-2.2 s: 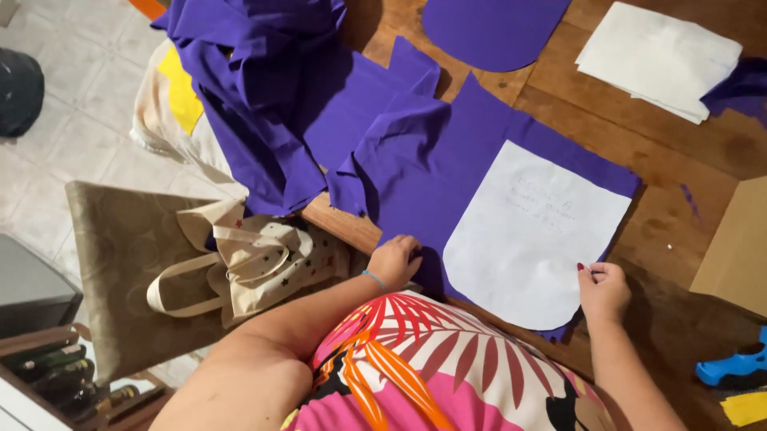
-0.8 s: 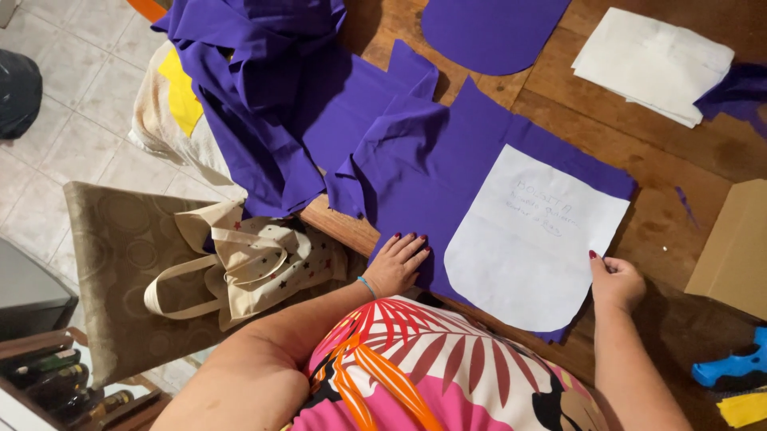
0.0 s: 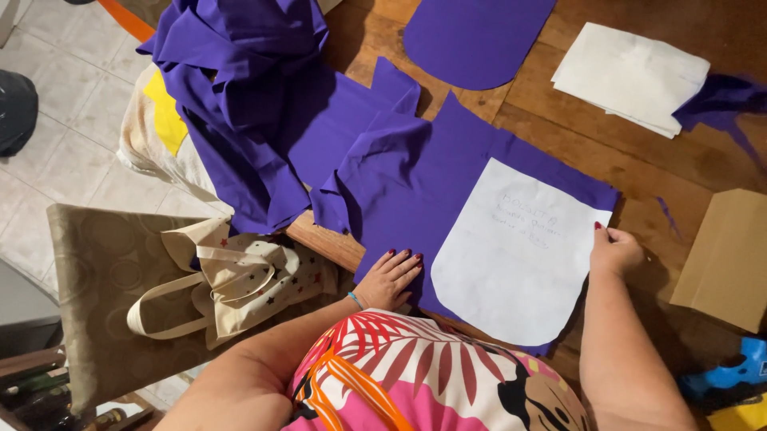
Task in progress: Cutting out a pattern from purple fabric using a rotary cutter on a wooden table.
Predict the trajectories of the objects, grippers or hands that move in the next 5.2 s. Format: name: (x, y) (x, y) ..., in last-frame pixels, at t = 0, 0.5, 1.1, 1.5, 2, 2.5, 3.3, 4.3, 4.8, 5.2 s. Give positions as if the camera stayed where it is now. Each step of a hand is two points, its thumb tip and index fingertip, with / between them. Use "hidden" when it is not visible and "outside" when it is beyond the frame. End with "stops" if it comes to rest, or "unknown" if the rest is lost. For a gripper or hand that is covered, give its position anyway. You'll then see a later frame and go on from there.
left hand: (410, 292)/(422, 267) (436, 306)/(452, 275) (436, 307)/(453, 278) (447, 249)/(449, 225) (465, 230)/(458, 232) (458, 227)/(449, 226) (455, 228)/(450, 227) (458, 230)/(450, 229) stops
right hand: (600, 225)/(601, 232) (602, 224)/(605, 207) (539, 295)/(560, 269) (546, 304)/(570, 282) (538, 304)/(561, 280) (533, 304)/(558, 280) (579, 268)/(588, 277) (574, 264)/(590, 271) (585, 269)/(585, 282) (578, 265)/(586, 278)

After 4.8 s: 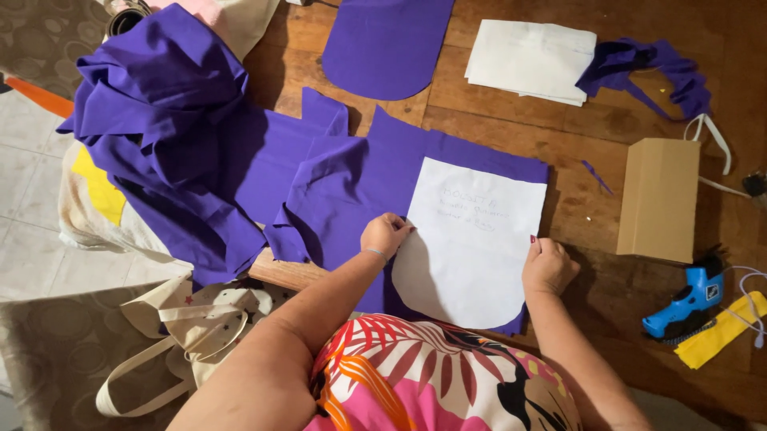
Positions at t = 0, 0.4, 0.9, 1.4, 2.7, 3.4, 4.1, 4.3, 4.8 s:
white paper pattern with rounded end: (469, 243) (469, 244) (473, 244) (479, 244) (483, 244) (483, 244) (483, 244) (488, 246) (479, 245)
left hand: (411, 230)/(404, 230) (416, 233)/(406, 232) (416, 233)/(405, 234) (416, 234)/(403, 233) (382, 294)/(382, 284) (371, 304)/(379, 276) (383, 291)/(390, 272) (406, 265)/(404, 251) (390, 275)/(390, 269)
right hand: (534, 239)/(537, 251) (526, 237)/(538, 247) (534, 240)/(538, 249) (536, 236)/(546, 241) (540, 313)/(541, 302) (522, 330)/(531, 329) (545, 321)/(550, 313) (539, 307)/(548, 308) (521, 309)/(529, 301)

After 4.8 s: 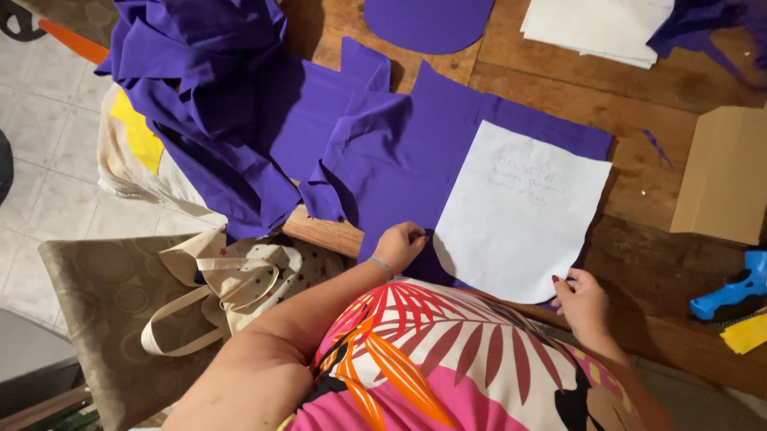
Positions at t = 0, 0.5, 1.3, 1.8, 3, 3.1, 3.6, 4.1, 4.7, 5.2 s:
left hand: (422, 240)/(422, 235) (459, 189)/(452, 195) (454, 191)/(445, 193) (451, 194)/(441, 196) (447, 196)/(440, 196) (461, 190)/(456, 180) (547, 194)/(558, 173) (561, 200)/(571, 165) (570, 203)/(577, 165) (570, 202)/(579, 167)
right hand: (558, 281)/(567, 274) (558, 276)/(569, 268) (564, 269)/(584, 252) (525, 226)/(550, 199) (516, 204)/(544, 173) (517, 207)/(544, 176) (545, 206)/(545, 188) outside outside outside

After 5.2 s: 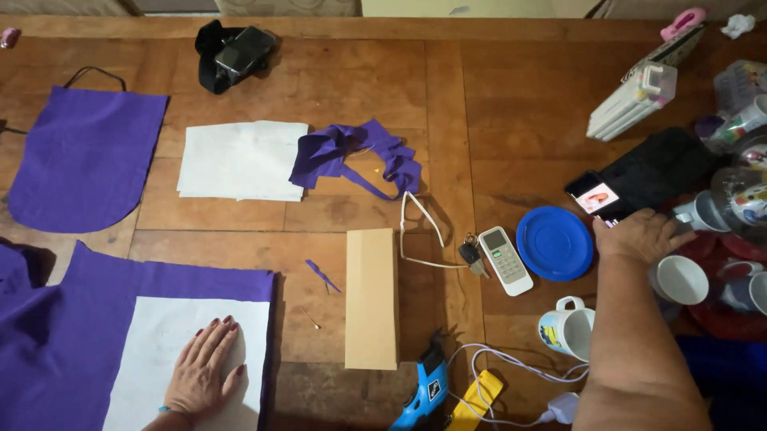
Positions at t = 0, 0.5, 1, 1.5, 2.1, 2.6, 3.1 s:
left hand: (240, 366)/(234, 327) (239, 367)/(233, 327) (239, 370)/(230, 332) (227, 371)/(224, 339) (154, 356)/(145, 312) (155, 355)/(140, 313) (167, 352)/(157, 309)
right hand: (595, 216)/(651, 218) (601, 219)/(654, 215) (539, 279)/(547, 271) (229, 400)/(222, 371) (219, 394)/(222, 356) (223, 343)/(250, 307) outside

